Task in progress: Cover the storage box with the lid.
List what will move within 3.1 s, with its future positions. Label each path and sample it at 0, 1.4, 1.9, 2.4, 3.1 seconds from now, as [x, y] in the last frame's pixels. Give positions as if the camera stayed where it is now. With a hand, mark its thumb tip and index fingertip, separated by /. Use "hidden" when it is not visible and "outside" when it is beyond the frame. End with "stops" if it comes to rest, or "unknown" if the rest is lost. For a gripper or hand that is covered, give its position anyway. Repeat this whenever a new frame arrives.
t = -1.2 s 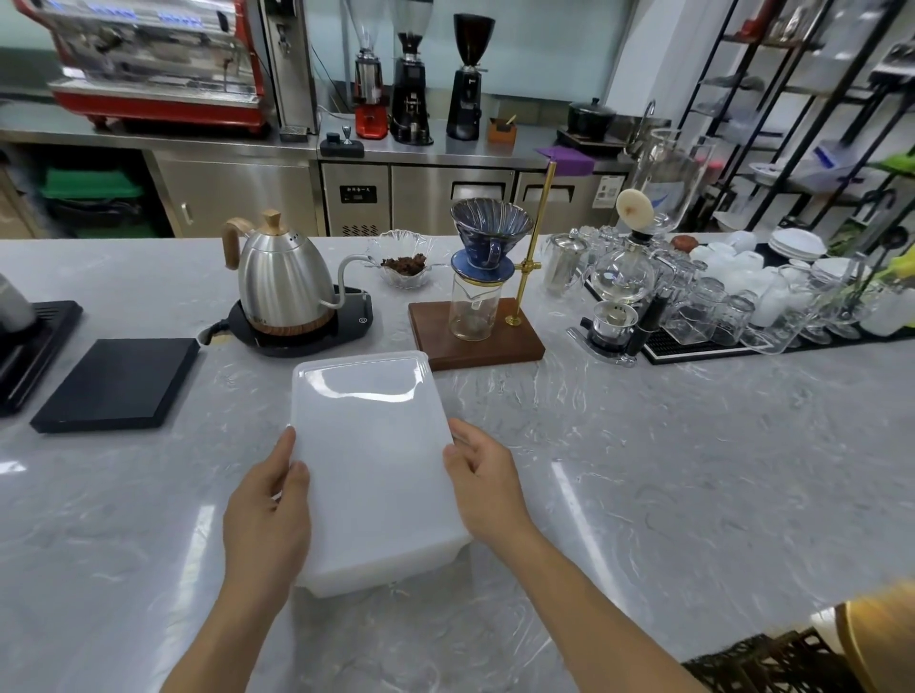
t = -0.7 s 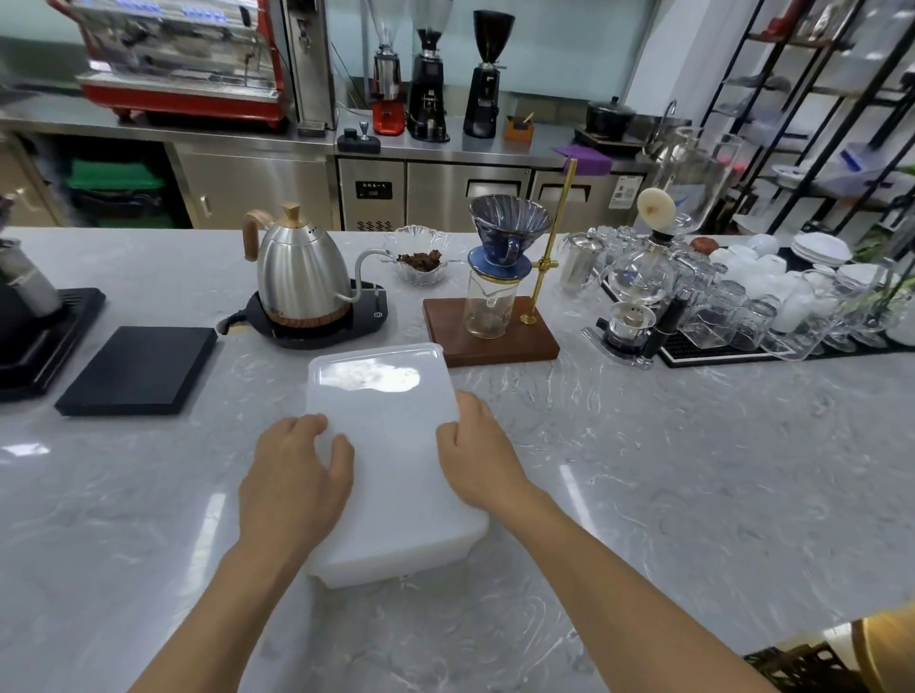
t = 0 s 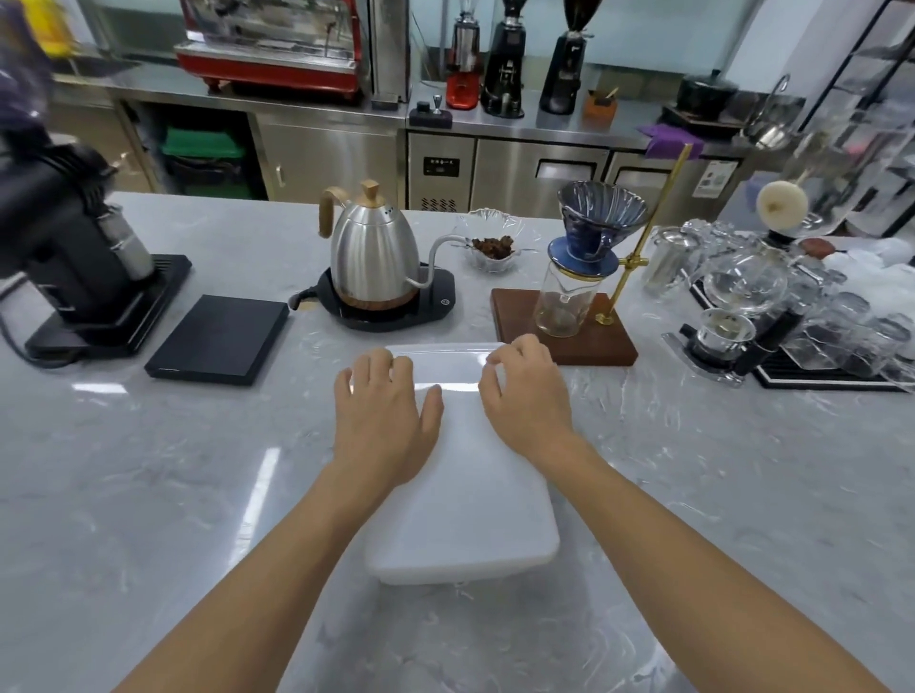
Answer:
translucent white plastic lid: [457, 454] [457, 462] [459, 458] [454, 473] [452, 484]
left hand: [429, 388]/[402, 380] [413, 336]/[412, 345] [415, 337]/[415, 355] [385, 394]/[415, 415] [384, 468]/[401, 432]
right hand: [492, 367]/[496, 365] [483, 335]/[482, 354] [481, 336]/[490, 361] [517, 386]/[509, 425] [527, 473]/[502, 480]

